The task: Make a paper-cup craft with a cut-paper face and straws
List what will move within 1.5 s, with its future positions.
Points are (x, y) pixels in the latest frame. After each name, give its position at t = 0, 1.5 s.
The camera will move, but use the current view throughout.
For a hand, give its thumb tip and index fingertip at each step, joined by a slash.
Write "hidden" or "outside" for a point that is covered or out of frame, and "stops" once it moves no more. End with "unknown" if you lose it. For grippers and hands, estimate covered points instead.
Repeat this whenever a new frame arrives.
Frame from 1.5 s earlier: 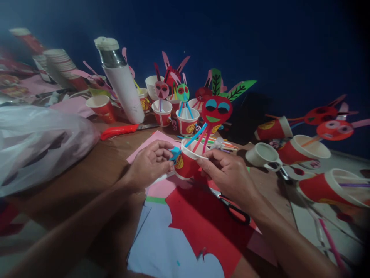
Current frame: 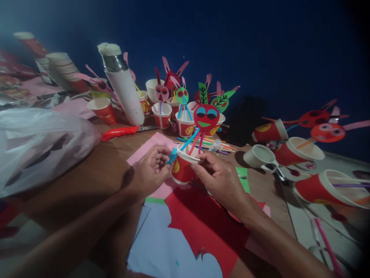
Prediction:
paper-cup craft with red face, green leaf ears and straws: (185, 164) (189, 156)
right hand: (193, 165)/(192, 163) (176, 163)/(173, 164)

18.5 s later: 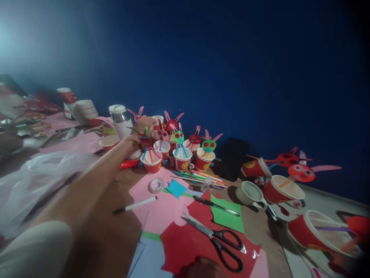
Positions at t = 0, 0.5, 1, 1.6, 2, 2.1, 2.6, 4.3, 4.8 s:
plain red paper cup with yellow emblem: hidden (154, 105) (151, 146) (180, 238) (177, 234) (178, 232) (163, 203) (158, 202) (159, 207)
black-handled scissors: (212, 235) (212, 235) (212, 235) (212, 235) (212, 235) (212, 235) (215, 233) (212, 232) (216, 242)

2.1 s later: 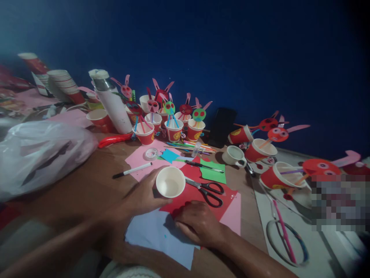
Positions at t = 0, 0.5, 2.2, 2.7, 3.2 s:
plain red paper cup with yellow emblem: (170, 183) (155, 158) (151, 163) (152, 166) (153, 170)
black-handled scissors: (200, 186) (201, 185) (200, 187) (202, 192) (206, 194)
left hand: (169, 201)/(169, 166) (143, 163)/(150, 141) (136, 153)/(151, 156) unknown
right hand: (176, 225)/(176, 227) (209, 181)/(205, 186) (212, 197)/(204, 184) (214, 200)/(200, 189) (219, 203)/(203, 190)

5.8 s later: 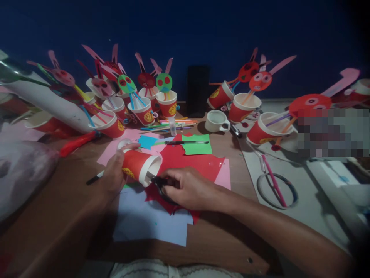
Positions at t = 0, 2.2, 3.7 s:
black-handled scissors: (157, 181) (161, 174) (160, 176)
left hand: (118, 150)/(136, 146) (124, 151)/(128, 140) (121, 153)/(128, 140)
right hand: (165, 189)/(160, 186) (161, 185)/(154, 174) (160, 179)/(156, 181)

